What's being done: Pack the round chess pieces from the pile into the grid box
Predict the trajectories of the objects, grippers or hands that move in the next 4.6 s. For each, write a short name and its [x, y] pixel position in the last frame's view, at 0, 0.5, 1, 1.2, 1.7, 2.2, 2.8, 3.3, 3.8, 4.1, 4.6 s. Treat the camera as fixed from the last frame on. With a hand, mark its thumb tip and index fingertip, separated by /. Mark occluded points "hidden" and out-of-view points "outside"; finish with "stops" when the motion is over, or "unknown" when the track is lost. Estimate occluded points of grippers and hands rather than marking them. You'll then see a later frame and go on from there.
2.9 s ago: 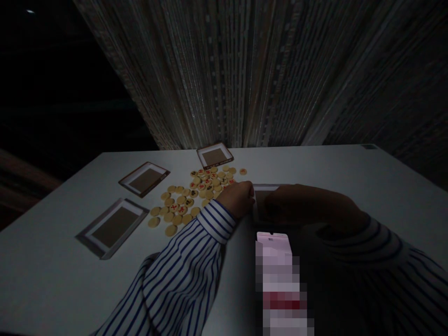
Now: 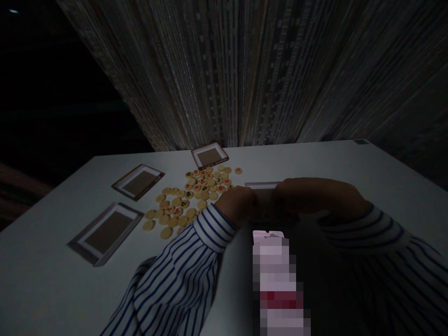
right hand: [288, 208]/[284, 214] [289, 209]/[287, 213] [285, 210]/[284, 217] [283, 209]/[280, 212] [283, 197]/[284, 203] [271, 180]/[277, 185] [247, 181]/[242, 174] [210, 173]/[206, 169] [215, 176]/[214, 171] [217, 179]/[217, 174] [218, 202]/[222, 205]

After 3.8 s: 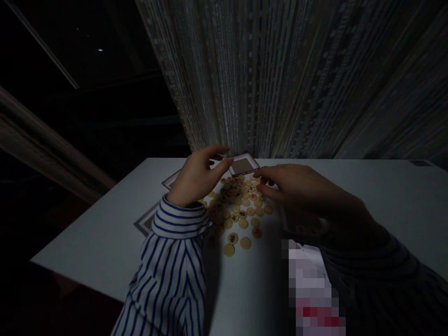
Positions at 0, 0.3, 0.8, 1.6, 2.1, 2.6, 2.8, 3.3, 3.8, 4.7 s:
round wooden chess piece with red character: [229, 249] [229, 249] [229, 249] [229, 251] [225, 246] [219, 237] stops
left hand: [232, 160]/[229, 152] [222, 182]/[219, 169] [226, 228]/[225, 225] [235, 260]/[228, 249] [227, 251]/[228, 240] [221, 245]/[224, 228] [221, 245]/[225, 227] [220, 243]/[223, 232] [220, 243]/[222, 230] [221, 243]/[216, 229]
right hand: [260, 185]/[255, 180] [260, 187]/[257, 183] [259, 208]/[260, 212] [252, 232]/[251, 230] [255, 230]/[253, 230] [252, 229]/[250, 230] [251, 230]/[250, 230] [252, 230]/[250, 230] [247, 232]/[244, 230] [228, 238]/[226, 233]

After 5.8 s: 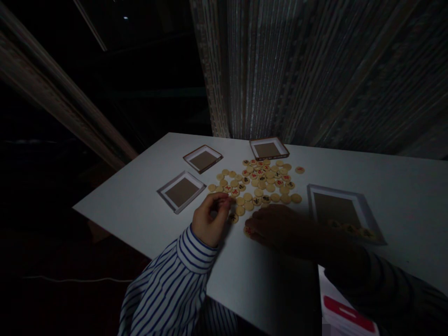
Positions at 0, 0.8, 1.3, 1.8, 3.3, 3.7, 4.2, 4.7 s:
round wooden chess piece with black character: [269, 227] [269, 227] [269, 227] [269, 226] [268, 207] stops
left hand: [229, 202]/[228, 197] [252, 223]/[253, 214] [273, 237]/[273, 222] [272, 234]/[274, 221] [267, 212]/[271, 203] [269, 212]/[267, 202] [269, 212]/[266, 202] [271, 212]/[263, 199]
right hand: [250, 231]/[256, 234] [286, 213]/[285, 216] [294, 210]/[294, 214] [293, 210]/[294, 213] [292, 210]/[292, 212] [290, 208]/[290, 210] [286, 207]/[284, 209] [277, 210]/[271, 206]

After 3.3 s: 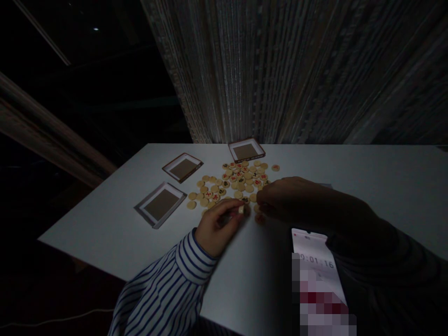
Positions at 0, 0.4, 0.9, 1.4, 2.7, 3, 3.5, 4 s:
round wooden chess piece with black character: [242, 209] [241, 208] [241, 207] [241, 208] [246, 222] stops
left hand: [242, 214]/[245, 204] [243, 214]/[242, 204] [243, 214]/[241, 203] [243, 214]/[237, 201] [219, 195]/[218, 190] [217, 194]/[215, 189] [206, 191]/[204, 188] [194, 199]/[195, 195]
right hand: [266, 208]/[267, 210] [263, 206]/[265, 209] [259, 206]/[258, 209] [250, 210]/[246, 207] [251, 221]/[253, 220] [250, 221]/[254, 223] [250, 220]/[249, 216] [246, 209]/[249, 211]

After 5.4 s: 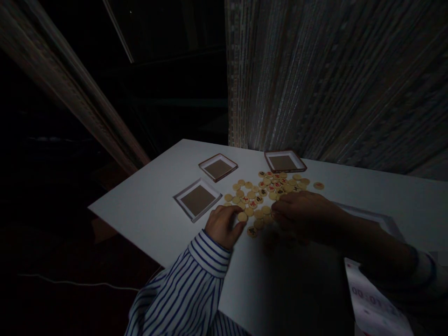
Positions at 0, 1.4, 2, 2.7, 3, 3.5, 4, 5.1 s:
round wooden chess piece with red character: [242, 217] [240, 214] [236, 211] [237, 209] [237, 208] [239, 213] [243, 216] hidden
left hand: [243, 222]/[242, 211] [240, 219]/[242, 204] [238, 215]/[239, 204] [238, 213]/[237, 205] [237, 211]/[235, 202] [241, 216]/[236, 207] [236, 213]/[228, 206] [250, 212]/[257, 207]
right hand: [282, 214]/[282, 217] [277, 217]/[279, 218] [277, 217]/[278, 219] [278, 220]/[278, 220] [273, 217]/[274, 218] [250, 217]/[246, 212] [244, 220]/[245, 216] [284, 207]/[282, 210]

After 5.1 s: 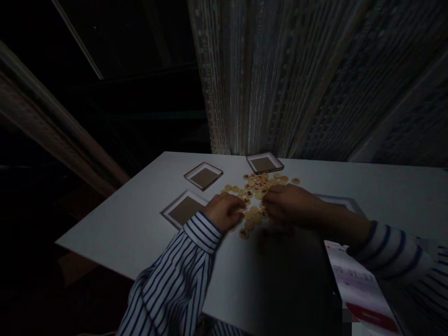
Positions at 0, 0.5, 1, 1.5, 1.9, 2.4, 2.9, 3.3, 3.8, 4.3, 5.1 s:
round wooden chess piece with black character: hidden [240, 215] [240, 214] [241, 210] [238, 199] [233, 191] [235, 193] [237, 195] [240, 196] [240, 198] [239, 200]
left hand: [239, 215]/[245, 209] [241, 221]/[243, 209] [241, 220]/[244, 209] [241, 214]/[243, 205] [240, 202]/[237, 192] [236, 191]/[231, 188] [236, 192]/[234, 189] [237, 192]/[236, 190] [239, 193]/[237, 192] [240, 195]/[238, 195] [245, 205]/[240, 198]
right hand: [268, 205]/[267, 208] [261, 207]/[258, 207] [260, 205]/[258, 205] [261, 205]/[259, 206] [261, 202]/[258, 203] [255, 200]/[251, 195] [244, 202]/[240, 193] [238, 202]/[236, 192] [240, 203]/[237, 193] [241, 205]/[241, 197] [243, 208]/[245, 202]

